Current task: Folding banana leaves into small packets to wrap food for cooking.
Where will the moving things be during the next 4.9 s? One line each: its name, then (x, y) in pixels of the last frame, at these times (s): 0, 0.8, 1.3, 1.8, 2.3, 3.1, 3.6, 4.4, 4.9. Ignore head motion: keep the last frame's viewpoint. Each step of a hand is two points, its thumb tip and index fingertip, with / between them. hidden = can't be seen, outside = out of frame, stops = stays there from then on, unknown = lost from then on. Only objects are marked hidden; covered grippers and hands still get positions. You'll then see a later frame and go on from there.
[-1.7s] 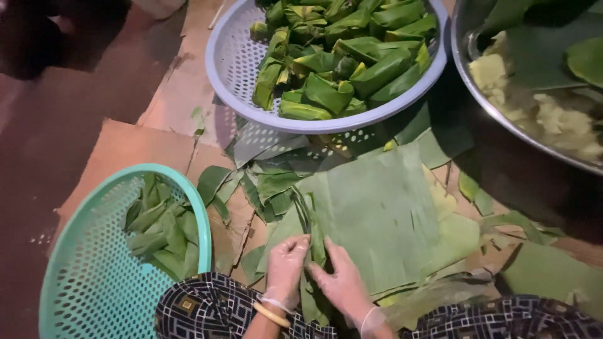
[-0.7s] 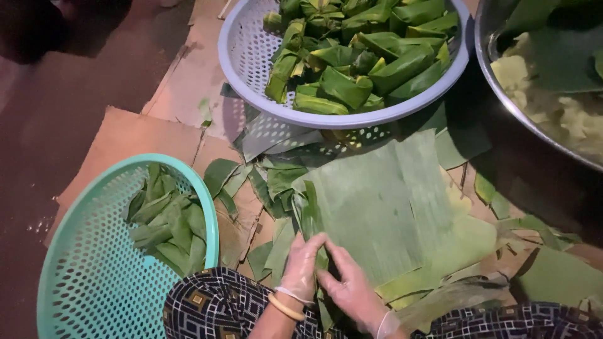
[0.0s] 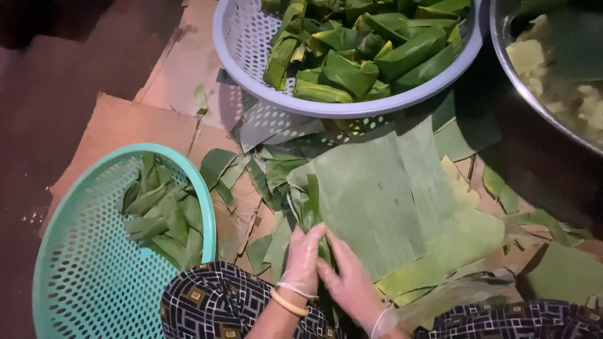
left hand: (323, 230)/(314, 219) (321, 231)/(312, 219) (322, 232)/(308, 219) (324, 233)/(317, 214) (325, 233)/(322, 216) (326, 235)/(326, 217) (328, 236)/(328, 216) (330, 237)/(329, 213) (329, 237)/(329, 210)

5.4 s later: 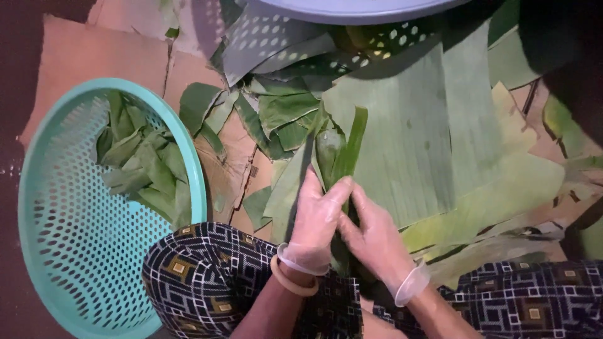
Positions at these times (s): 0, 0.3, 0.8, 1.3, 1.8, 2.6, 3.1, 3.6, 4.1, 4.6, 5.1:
rolled banana leaf packet: (338, 190) (338, 190) (337, 191) (338, 191) (338, 191) (339, 189) (338, 185) (341, 186) (346, 188) (357, 178) (371, 164)
large banana leaf sheet: (395, 140) (394, 140) (395, 140) (396, 139) (396, 138) (396, 139) (397, 139) (398, 140) (401, 140) (402, 144) (436, 140)
left hand: (345, 186)/(343, 157) (347, 186)/(341, 155) (351, 186)/(339, 153) (352, 187)/(341, 152) (351, 185)/(338, 149) (345, 182)/(341, 157) (344, 183)/(344, 156) (339, 181)/(343, 155) (330, 178)/(334, 154) (328, 180)/(332, 157) (352, 184)/(354, 155)
right hand: (336, 217)/(349, 180) (336, 220)/(348, 180) (338, 221)/(347, 183) (338, 223)/(346, 181) (338, 223)/(345, 182) (339, 220)/(346, 180) (341, 216)/(350, 178) (340, 210)/(354, 173) (344, 208)/(355, 176) (367, 190)/(368, 168) (375, 186)/(386, 163)

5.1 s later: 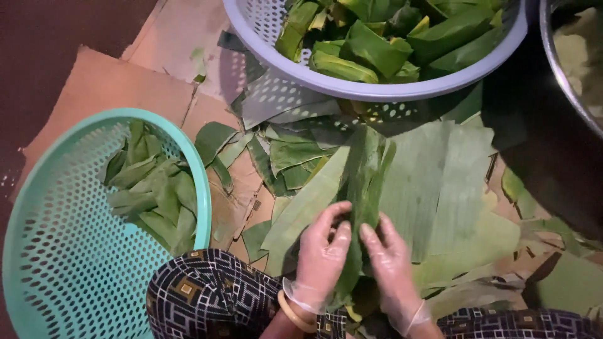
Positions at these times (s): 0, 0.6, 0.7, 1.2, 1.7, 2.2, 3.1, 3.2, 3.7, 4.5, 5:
rolled banana leaf packet: (363, 213) (346, 237) (343, 240) (337, 240) (337, 240) (329, 236) stops
large banana leaf sheet: (419, 198) (416, 221) (416, 221) (390, 207) (388, 203) (380, 199) (383, 197) (385, 196) (390, 197) stops
left hand: (345, 230)/(348, 203) (344, 227)/(345, 209) (341, 229)/(348, 214) (342, 229)/(344, 212) (341, 230)/(341, 211) (330, 226)/(330, 211) (332, 227)/(335, 214) (332, 227)/(336, 213) (334, 229)/(338, 211) stops
right hand: (365, 233)/(374, 212) (346, 244)/(354, 216) (347, 245)/(351, 222) (345, 245)/(341, 236) (341, 252)/(343, 228) (336, 255)/(338, 229) stops

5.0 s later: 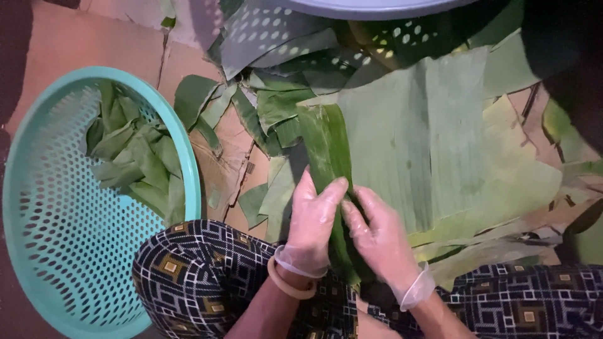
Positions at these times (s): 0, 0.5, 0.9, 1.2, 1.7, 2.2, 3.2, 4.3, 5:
rolled banana leaf packet: (335, 190) (335, 190) (337, 190) (337, 190) (339, 193) (338, 198) (373, 178) (433, 146) (399, 156)
large banana leaf sheet: (404, 146) (403, 146) (405, 147) (405, 151) (402, 155) (391, 150) (421, 147) (369, 142) (437, 141)
left hand: (342, 187)/(344, 161) (342, 188)/(343, 165) (342, 188)/(344, 163) (341, 186)/(344, 160) (344, 180)/(346, 166) (341, 182)/(338, 169) (360, 186)/(359, 168) (327, 188)/(281, 139) (341, 204)/(327, 170)
right hand: (347, 211)/(345, 188) (347, 211)/(344, 191) (347, 209)/(342, 192) (349, 210)/(355, 190) (348, 216)/(357, 192) (356, 210)/(353, 190) (387, 194)/(369, 166) (405, 173)/(422, 148) (387, 181)/(414, 151)

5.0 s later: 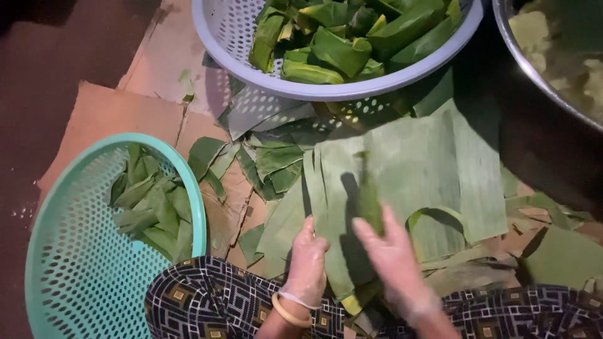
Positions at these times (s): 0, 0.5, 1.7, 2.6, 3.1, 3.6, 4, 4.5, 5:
rolled banana leaf packet: (370, 202) (332, 230) stops
large banana leaf sheet: (403, 188) (405, 192) (385, 187) (386, 183) (386, 180) stops
left hand: (325, 246)/(313, 216) (324, 221)/(323, 206) (331, 227)/(325, 212) (331, 229)/(333, 215) (332, 230)/(333, 219) (332, 231)/(335, 219) (332, 231)/(335, 219) (334, 231)/(335, 217) (340, 226)/(331, 214)
right hand: (360, 225)/(384, 198) (341, 244)/(336, 216) (340, 252)/(336, 222) (338, 247)/(336, 222) stops

